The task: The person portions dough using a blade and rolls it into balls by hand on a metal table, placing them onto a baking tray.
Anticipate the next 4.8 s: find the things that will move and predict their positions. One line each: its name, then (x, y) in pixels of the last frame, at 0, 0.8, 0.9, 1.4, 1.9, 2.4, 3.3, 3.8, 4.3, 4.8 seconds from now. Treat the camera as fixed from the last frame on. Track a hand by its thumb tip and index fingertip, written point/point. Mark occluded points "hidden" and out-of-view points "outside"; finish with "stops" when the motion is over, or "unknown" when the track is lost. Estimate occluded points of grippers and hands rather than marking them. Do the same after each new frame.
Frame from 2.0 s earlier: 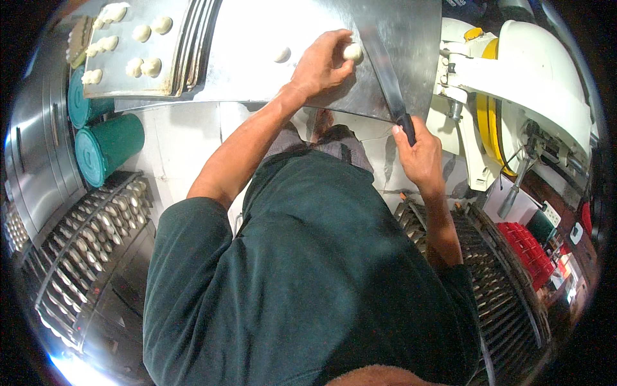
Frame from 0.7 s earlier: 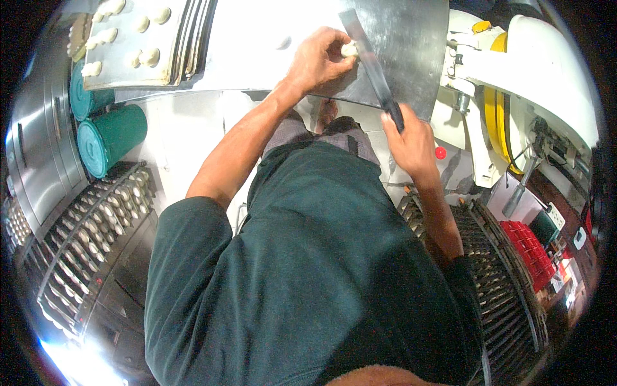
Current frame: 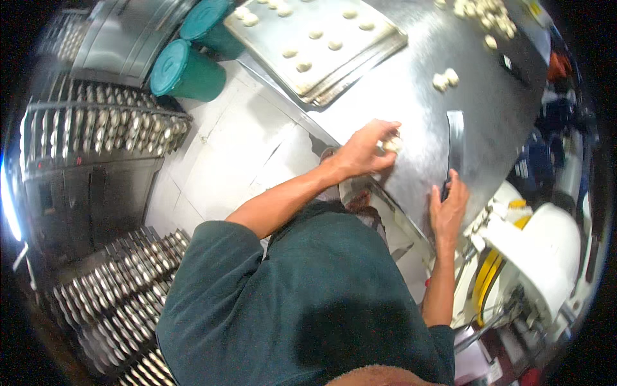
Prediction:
large knife with black handle: (454, 156) (434, 115) (434, 115) (434, 115) (434, 115) (478, 160) (484, 139) stops
pale dough ball: (392, 144) (269, 30) stops
pale dough ball: (385, 130) (285, 36) (284, 39) (285, 41) (280, 39) stops
left hand: (391, 152)/(396, 124) (278, 37)/(278, 20) (279, 37)/(280, 19) (259, 30)/(252, 13) (261, 24)/(251, 12) (457, 96)/(462, 83) (409, 123)/(413, 117) (408, 125)/(413, 118) (412, 121)/(419, 112) (412, 119)/(420, 112)
right hand: (434, 190)/(451, 170) (282, 47)/(288, 35) (282, 47)/(289, 35) (280, 50)/(294, 36) (391, 85)/(412, 77) (462, 187)/(475, 188) (420, 133)/(422, 133) (427, 139)/(430, 134) (433, 143)/(437, 137) (433, 146)/(437, 140)

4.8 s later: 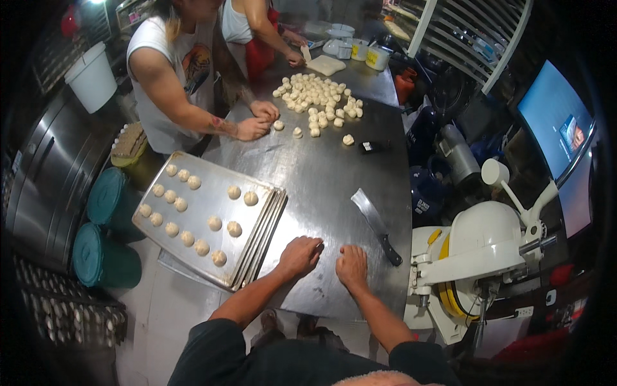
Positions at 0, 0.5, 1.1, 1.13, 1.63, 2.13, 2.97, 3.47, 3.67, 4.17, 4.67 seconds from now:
large knife with black handle: (376, 226) (376, 226) (376, 226) (376, 226) (376, 226) (376, 226) (373, 221) (326, 269) (320, 275) (322, 277) (330, 279)
left hand: (316, 253)/(318, 243) (314, 253)/(317, 244) (315, 247)/(317, 240) (317, 245)/(318, 239) (310, 246)/(315, 240) (301, 250)/(306, 242) (310, 272)/(304, 241) (311, 271)/(306, 254) (310, 269)/(304, 256) (310, 268)/(304, 257) (312, 273)/(303, 255)
right hand: (342, 259)/(343, 253) (347, 254)/(347, 249) (349, 254)/(348, 249) (347, 251)/(347, 246) (348, 256)/(347, 251) (351, 261)/(350, 257) (376, 248)/(382, 233) (336, 298)/(342, 295) (334, 303)/(340, 299) (334, 303)/(340, 298) (344, 308)/(349, 304)

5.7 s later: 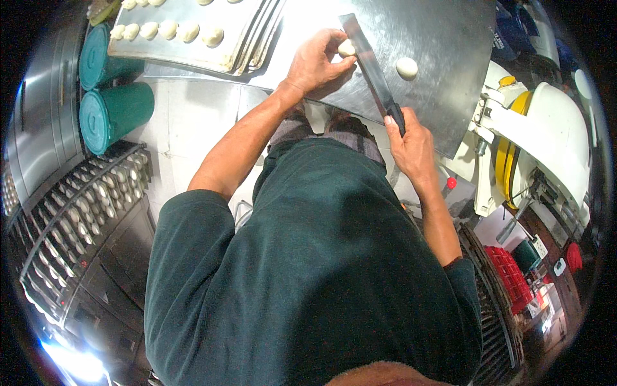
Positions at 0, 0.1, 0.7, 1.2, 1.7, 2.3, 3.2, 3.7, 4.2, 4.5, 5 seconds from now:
large knife with black handle: (373, 73) (374, 75) (429, 98) (420, 95) (423, 104) (423, 105) (433, 80) (427, 30) (427, 30) (427, 30) (433, 30)
pale dough ball: (346, 48) (347, 49) (345, 50) (345, 50) (345, 50) (345, 50) (345, 50) (345, 50) outside outside outside
pale dough ball: (407, 68) (407, 68) (407, 67) (404, 69) (403, 70) (403, 72) (404, 74) (209, 32) stops
left hand: (356, 60)/(344, 36) (354, 60)/(344, 37) (399, 78)/(401, 53) (402, 77)/(399, 59) (398, 80)/(400, 56) (399, 79)/(402, 55) (397, 84)/(409, 58) (229, 32)/(204, 13) (223, 41)/(207, 18) (226, 37)/(206, 11) outside
right hand: (388, 118)/(395, 115) (387, 120)/(394, 118) (427, 138)/(432, 137) (421, 134)/(426, 132) (423, 151)/(428, 148) (421, 144)/(426, 141) (432, 121)/(443, 114) (359, 62)/(365, 34) (248, 3)/outside (285, 6)/outside (434, 67)/(449, 66)

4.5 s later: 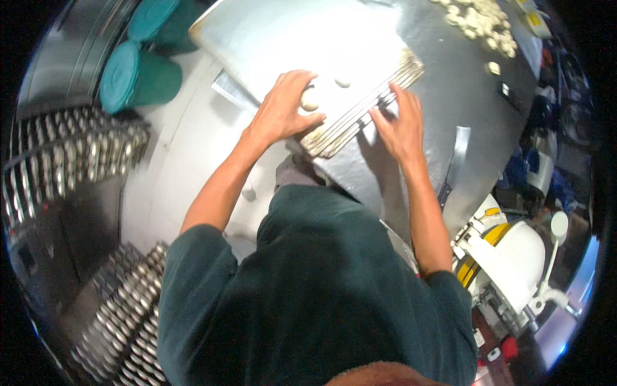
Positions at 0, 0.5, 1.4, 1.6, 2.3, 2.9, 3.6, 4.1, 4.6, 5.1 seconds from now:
large knife with black handle: (454, 168) (456, 161) (470, 144) (469, 139) (477, 155) stops
pale dough ball: hidden hidden (454, 26) (464, 61) (438, 130) (442, 119) hidden hidden hidden hidden
pale dough ball: hidden hidden (452, 35) (454, 69) (437, 144) (429, 170) hidden hidden hidden hidden
small dough piece: hidden hidden (472, 37) (479, 63) (461, 90) stops
left hand: (317, 111)/(314, 74) (425, 27)/(432, 5) (459, 29)/(456, 25) (463, 62)/(459, 59) (421, 137)/(436, 119) (432, 136)/(447, 117) (386, 163)/(391, 158) (396, 165)/(404, 156) (402, 156)/(407, 150) (399, 152)/(411, 144)
right hand: (375, 112)/(393, 87) (443, 193)/(455, 194) (457, 177)/(467, 178) (458, 171)/(467, 172) (430, 158)/(446, 144) (425, 176)/(434, 160) (403, 196)/(404, 194) (417, 183)/(418, 180) (420, 170)/(421, 166) (423, 172)/(426, 168)

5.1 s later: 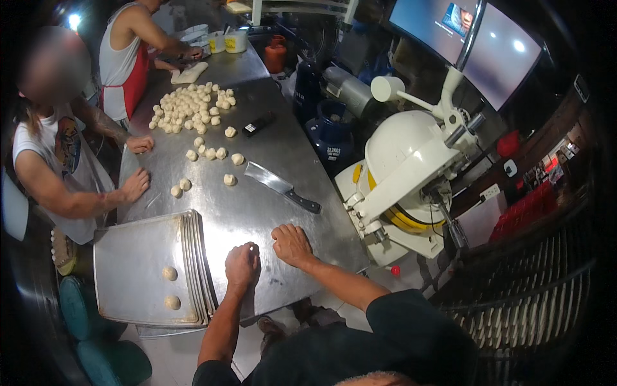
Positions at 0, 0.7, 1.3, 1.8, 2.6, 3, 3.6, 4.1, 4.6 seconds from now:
large knife with black handle: (282, 187) (282, 187) (282, 187) (282, 187) (282, 187) (282, 187) (282, 187) (276, 213) (267, 269)
left hand: (253, 258)/(250, 246) (253, 267)/(251, 256) (249, 270)/(247, 259) (252, 263)/(248, 252) (246, 253)/(241, 241) (248, 257)/(247, 241) (266, 256)/(242, 238) (255, 267)/(237, 257) (256, 265)/(244, 258)
right hand: (280, 245)/(277, 241) (291, 257)/(287, 254) (295, 258)/(291, 256) (289, 253)/(285, 250) (278, 238)/(275, 235) (291, 243)/(288, 240) (284, 236)/(281, 223) (294, 235)/(299, 225) (299, 284)/(301, 275)

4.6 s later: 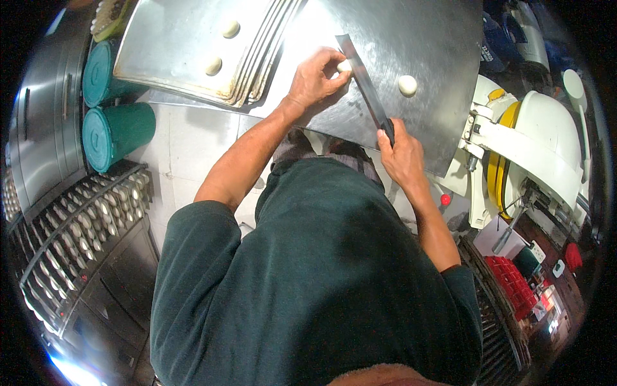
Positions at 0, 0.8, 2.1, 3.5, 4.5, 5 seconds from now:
large knife with black handle: (367, 89) (371, 98) (366, 82) (421, 122) (415, 108) (427, 75)
left hand: (349, 74)/(341, 57) (347, 80)/(338, 59) (350, 86)/(340, 65) (402, 99)/(400, 81) (399, 104)/(400, 86) (343, 88)/(341, 62)
right hand: (380, 132)/(387, 124) (386, 140)/(392, 133) (380, 123)/(387, 119) (421, 159)/(426, 153) (415, 142)/(420, 137) (428, 116)/(437, 95)

